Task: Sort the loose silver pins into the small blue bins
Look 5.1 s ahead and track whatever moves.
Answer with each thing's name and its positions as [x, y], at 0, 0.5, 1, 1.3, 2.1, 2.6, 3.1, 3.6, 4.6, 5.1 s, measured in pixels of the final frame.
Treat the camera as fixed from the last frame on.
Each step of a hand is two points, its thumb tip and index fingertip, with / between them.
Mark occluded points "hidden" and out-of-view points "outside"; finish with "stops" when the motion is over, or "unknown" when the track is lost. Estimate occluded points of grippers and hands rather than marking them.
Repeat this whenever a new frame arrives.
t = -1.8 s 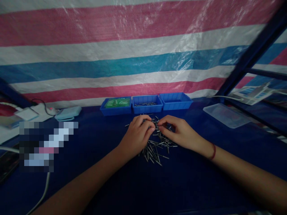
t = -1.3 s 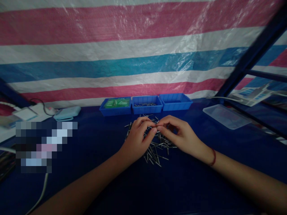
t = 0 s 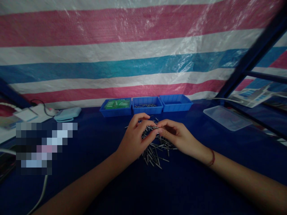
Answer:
silver pin: [157, 128] [157, 119] hidden hidden hidden hidden hidden hidden hidden hidden
left hand: [155, 130]/[156, 127] [152, 129]/[153, 125] [146, 129]/[148, 128] [150, 136]/[152, 134] [152, 127]/[154, 127] [155, 131]/[156, 130] [154, 130]/[155, 128] [155, 131]/[154, 129] [137, 129]/[141, 127] [143, 133]/[142, 131]
right hand: [157, 130]/[156, 130] [160, 117]/[159, 121] [155, 102]/[153, 104] [166, 117]/[164, 117] [159, 130]/[157, 128] [160, 130]/[158, 127] [160, 130]/[158, 128] [160, 131]/[155, 132] [164, 120]/[161, 119] [161, 128]/[157, 126]

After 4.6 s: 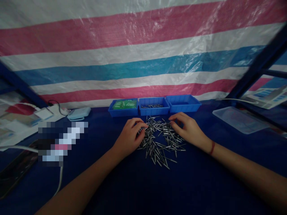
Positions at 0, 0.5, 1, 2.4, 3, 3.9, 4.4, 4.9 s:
silver pin: hidden hidden hidden hidden hidden hidden [148, 128] [154, 134]
left hand: [144, 130]/[148, 128] [150, 133]/[149, 131] [146, 127]/[147, 127] [155, 137]/[157, 134] [156, 139]/[159, 138] [144, 131]/[147, 129] [147, 130]/[148, 128] [152, 136]/[156, 136]
right hand: [172, 121]/[168, 119] [168, 128]/[164, 127] [168, 131]/[163, 130] [164, 139]/[162, 137] [164, 142]/[163, 142] [157, 118]/[158, 120] [151, 130]/[148, 130] [156, 138]/[155, 133]

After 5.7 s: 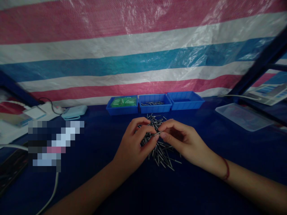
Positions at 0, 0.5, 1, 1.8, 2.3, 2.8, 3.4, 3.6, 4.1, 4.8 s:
silver pin: [158, 133] [157, 123] hidden hidden hidden hidden hidden hidden hidden hidden
left hand: [154, 135]/[155, 134] [153, 134]/[152, 128] [141, 130]/[147, 128] [148, 139]/[155, 138] [151, 142]/[154, 141] [153, 145]/[150, 145] [152, 146]/[151, 144] [152, 144]/[152, 143] [153, 144]/[153, 143] [160, 137]/[162, 141]
right hand: [161, 135]/[159, 133] [160, 121]/[156, 123] [167, 106]/[165, 107] [176, 120]/[173, 121] [175, 124]/[170, 125] [174, 128]/[168, 129] [173, 128]/[167, 128] [173, 129]/[167, 128] [171, 132]/[166, 131] [166, 138]/[164, 137]

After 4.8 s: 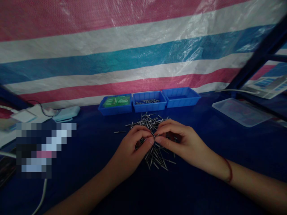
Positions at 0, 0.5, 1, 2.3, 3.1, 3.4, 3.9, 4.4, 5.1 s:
left hand: [152, 139]/[154, 142] [151, 141]/[154, 139] [153, 143]/[155, 140] [141, 138]/[143, 137] [141, 138]/[142, 137] [145, 136]/[146, 136] [156, 142]/[159, 140] [157, 143]/[158, 140] [154, 143]/[157, 139]
right hand: [157, 140]/[156, 138] [161, 140]/[157, 139] [159, 142]/[153, 142] [172, 118]/[168, 117] [170, 124]/[166, 123] [167, 130]/[162, 129] [162, 142]/[157, 142] [160, 144]/[158, 141] [160, 144]/[158, 142]

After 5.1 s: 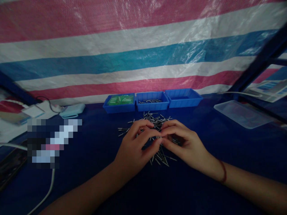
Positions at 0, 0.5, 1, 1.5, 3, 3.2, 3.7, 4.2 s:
silver pin: [161, 137] [160, 132] hidden hidden hidden hidden hidden hidden
left hand: [157, 139]/[160, 136] [154, 136]/[155, 131] [143, 127]/[145, 122] [148, 129]/[150, 127] [162, 132]/[161, 131] [161, 131]/[161, 132] [158, 129]/[160, 127] [158, 133]/[160, 132]
right hand: [162, 140]/[160, 138] [162, 129]/[162, 132] [146, 92]/[146, 95] [169, 116]/[165, 117] [164, 130]/[164, 138] [164, 130]/[164, 139] [166, 131]/[164, 128] [168, 137]/[163, 135]

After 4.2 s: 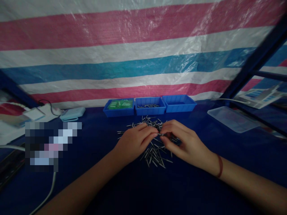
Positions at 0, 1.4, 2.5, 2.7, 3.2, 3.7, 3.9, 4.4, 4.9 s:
left hand: [156, 135]/[157, 135] [141, 132]/[141, 134] [144, 136]/[143, 137] [142, 132]/[142, 133] [153, 133]/[156, 131] [156, 134]/[158, 130] [157, 134]/[159, 134] [155, 133]/[157, 132] [154, 132]/[154, 140]
right hand: [164, 139]/[160, 138] [173, 116]/[171, 117] [169, 121]/[168, 124] [169, 123]/[166, 125] [160, 134]/[158, 137] [158, 134]/[160, 141] [159, 133]/[163, 143] [160, 134]/[160, 133] [159, 133]/[162, 137]

